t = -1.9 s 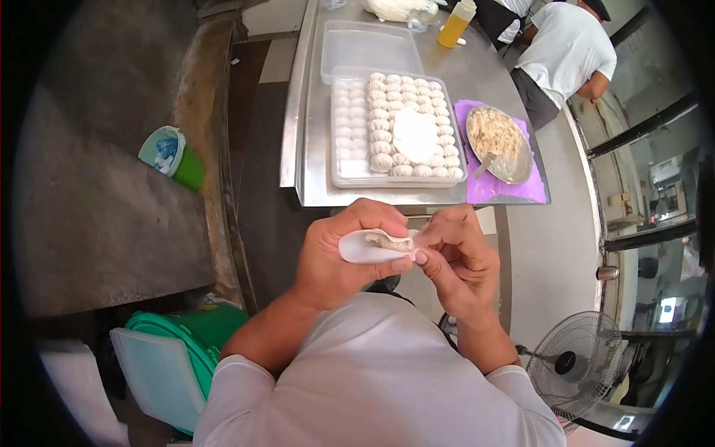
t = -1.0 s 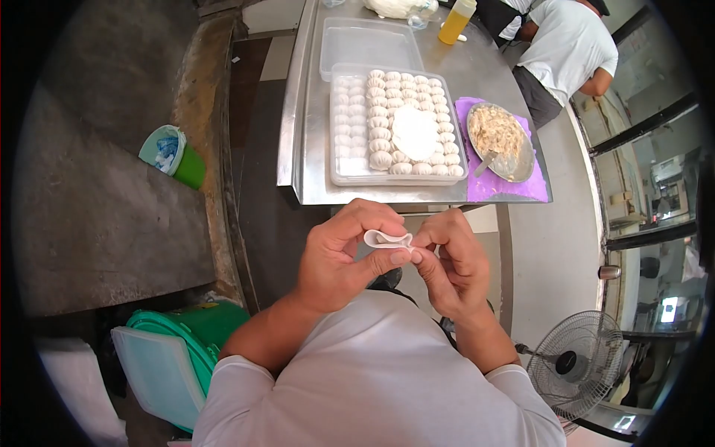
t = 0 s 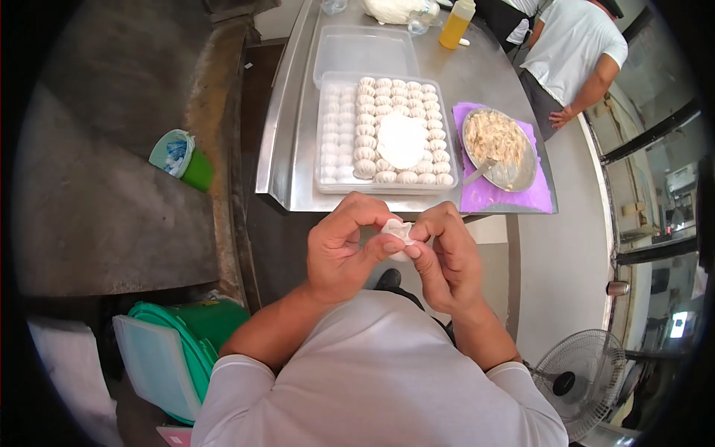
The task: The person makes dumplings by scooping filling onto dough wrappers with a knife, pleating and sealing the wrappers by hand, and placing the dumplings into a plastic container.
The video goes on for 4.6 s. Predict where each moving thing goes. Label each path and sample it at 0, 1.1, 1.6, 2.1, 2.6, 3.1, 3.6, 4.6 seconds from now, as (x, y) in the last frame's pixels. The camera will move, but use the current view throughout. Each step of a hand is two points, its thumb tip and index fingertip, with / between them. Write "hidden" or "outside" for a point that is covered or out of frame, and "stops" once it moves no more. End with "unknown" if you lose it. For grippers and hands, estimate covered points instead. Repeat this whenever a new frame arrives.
white pleated dumpling: (398, 236) (434, 189) (358, 151) (360, 150) (357, 124) (341, 157) (360, 172) (367, 176)
left hand: (396, 242)/(392, 222) (435, 181)/(431, 169) (352, 147)/(363, 134) (367, 149)/(366, 131) (361, 122)/(358, 102) (342, 167)/(340, 147) (356, 177)/(360, 163) (353, 175)/(356, 151)
right hand: (407, 245)/(411, 235) (440, 188)/(438, 178) (383, 146)/(384, 136) (373, 135)/(380, 155) (374, 111)/(376, 125) (366, 166)/(347, 124) (383, 171)/(379, 120) (403, 119)/(406, 98)

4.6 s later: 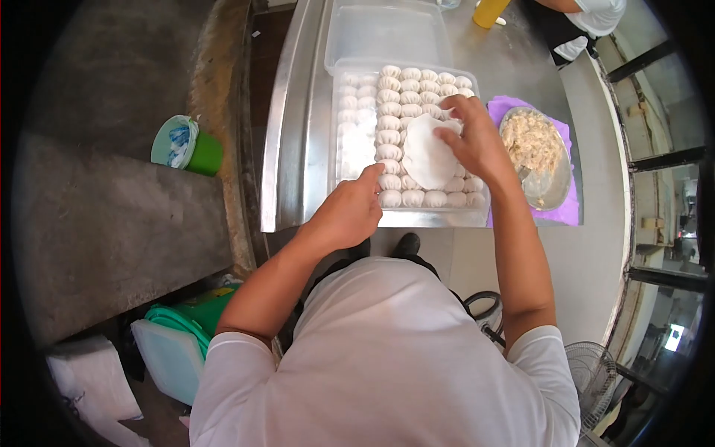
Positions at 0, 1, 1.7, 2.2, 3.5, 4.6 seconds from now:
white dough wrapper / dumpling: hidden hidden hidden hidden (511, 176) (582, 211)
stack of white dough wrappers: (431, 152) (431, 152) (429, 161) (420, 157) (481, 175) (458, 147)
metal table knife: (512, 191) (512, 191) (512, 191) (512, 191) hidden (542, 176)
left hand: (374, 201)/(377, 168) (384, 147)/(355, 125) (395, 155)/(369, 120) (424, 152)/(430, 140) (487, 164)/(495, 151) (534, 185)/(538, 174)
right hand: (436, 133)/(442, 105) (476, 190)/(471, 170) (436, 138)/(427, 130) (448, 129)/(458, 128) (523, 172)/(513, 153) (597, 209)/(586, 201)

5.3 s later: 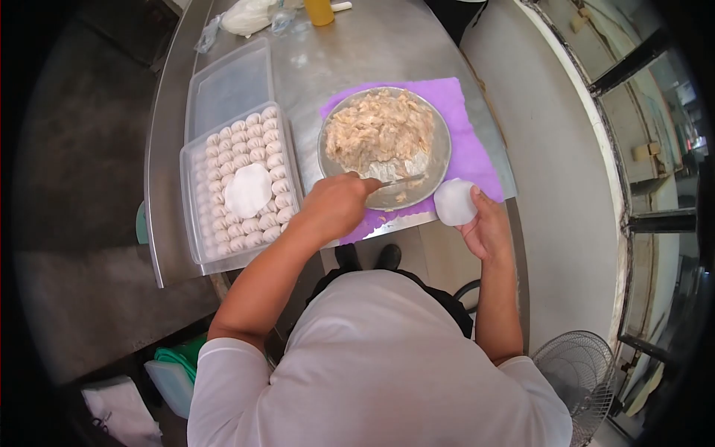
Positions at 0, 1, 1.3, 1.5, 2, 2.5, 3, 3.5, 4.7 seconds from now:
white dough wrapper / dumpling: (456, 202) (448, 205) (441, 205) (436, 206) (446, 201) (442, 210) (439, 211) (439, 210) (282, 229)
metal table knife: (393, 182) (376, 174) (381, 184) (372, 173) (408, 210) (390, 188) (409, 217) (411, 216) hidden
left hand: (350, 202)/(374, 183) (346, 195)/(363, 181) (348, 198)/(366, 184) (338, 191)/(354, 177) (366, 231)/(385, 215) (357, 206)/(374, 191) (365, 235)/(391, 218) (367, 231)/(392, 217) (299, 257)/(297, 211)
right hand: (476, 187)/(459, 183) (466, 190)/(450, 185) (460, 188)/(441, 184) (456, 189)/(437, 184) (468, 183)/(445, 178) (468, 189)/(441, 188) (464, 188)/(437, 188) (465, 191)/(439, 187) (312, 256)/(314, 198)

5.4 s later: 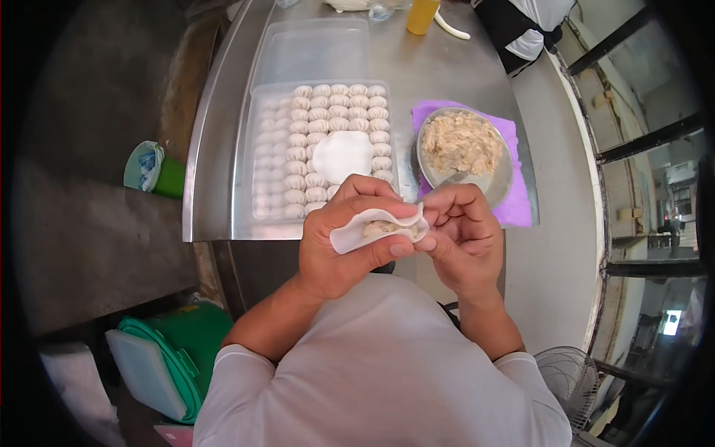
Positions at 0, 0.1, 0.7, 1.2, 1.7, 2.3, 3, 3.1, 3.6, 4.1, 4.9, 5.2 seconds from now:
white dough wrapper / dumpling: (380, 228) (362, 236) (309, 242) (364, 241) (441, 248) (455, 240) (445, 234) (443, 234) (466, 252) (430, 227) (355, 176) (335, 159)
left hand: (409, 249)/(409, 208) (394, 256)/(391, 213) (329, 269)/(323, 223) (387, 265)/(381, 227) (459, 270)/(457, 236) (466, 257)/(458, 227) (449, 247)/(443, 225) (446, 241)/(440, 222) (467, 254)/(469, 238) (420, 216)/(431, 203) (356, 188)/(357, 159) (340, 169)/(338, 144)
right hand: (424, 233)/(428, 214) (404, 248)/(407, 229) (341, 255)/(341, 241) (396, 253)/(399, 236) (469, 251)/(476, 235) (471, 256)/(479, 238) (455, 242)/(460, 229) (451, 245)/(460, 229) (472, 254)/(475, 241) (450, 241)/(445, 214) (370, 158)/(368, 180) (345, 146)/(349, 161)

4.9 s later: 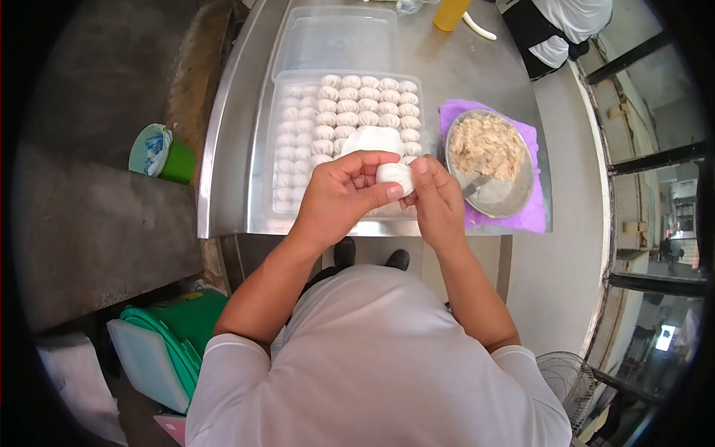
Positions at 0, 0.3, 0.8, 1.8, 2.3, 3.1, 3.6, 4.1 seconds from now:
white dough wrapper / dumpling: (394, 179) (374, 160) (303, 88) (311, 83) stops
round white dough wrapper: hidden hidden hidden hidden hidden (409, 145) (491, 173) (536, 231)
stack of white dough wrappers: (372, 144) (372, 144) (372, 144) (369, 155) (376, 153) (392, 160) (379, 159) (379, 159)
metal table knife: (475, 186) (475, 186) (475, 186) (475, 186) (475, 186) (475, 186) (475, 186) (489, 186)
left hand: (399, 193)/(400, 162) (384, 172)/(381, 144) (296, 90)/(298, 74) (333, 131)/(331, 118) (363, 144)/(368, 137) (381, 147)/(391, 141) (357, 150)/(360, 132) (464, 208)/(473, 189)
right hand: (413, 162)/(408, 184) (389, 148)/(389, 163) (396, 149)/(396, 160) (375, 133)/(367, 124) (391, 120)/(396, 120) (420, 141)/(412, 137) (515, 179)/(506, 154) (547, 231)/(542, 219)

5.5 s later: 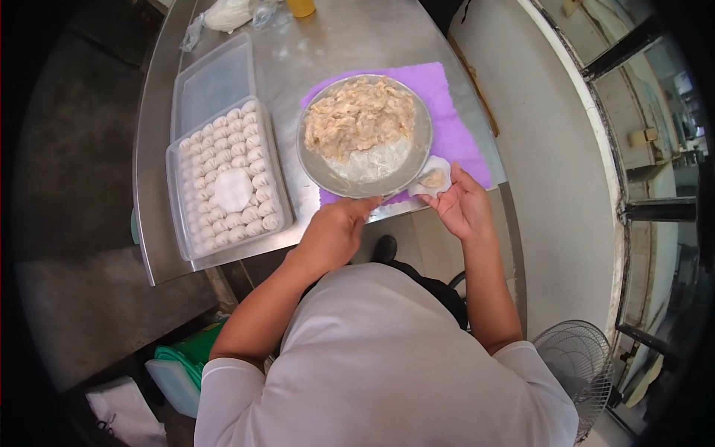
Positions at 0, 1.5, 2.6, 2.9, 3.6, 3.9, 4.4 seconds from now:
round white dough wrapper: (431, 179) (437, 186) (426, 189) (428, 191) (431, 187) (390, 182) (334, 205)
metal table knife: (392, 196) (374, 165) (374, 188) (393, 201) (343, 172) (321, 180) (321, 180)
left hand: (362, 217)/(378, 197) (340, 185)/(352, 170) (342, 208)/(356, 194) (351, 223)/(371, 205) (318, 195)/(328, 180) (362, 182)/(369, 174) (302, 230)/(316, 206)
right hand: (458, 163)/(435, 158) (460, 169)/(439, 169) (449, 170)/(426, 170) (455, 171)/(428, 171) (454, 173)/(431, 168) (417, 170)/(396, 163) (356, 231)/(348, 186)

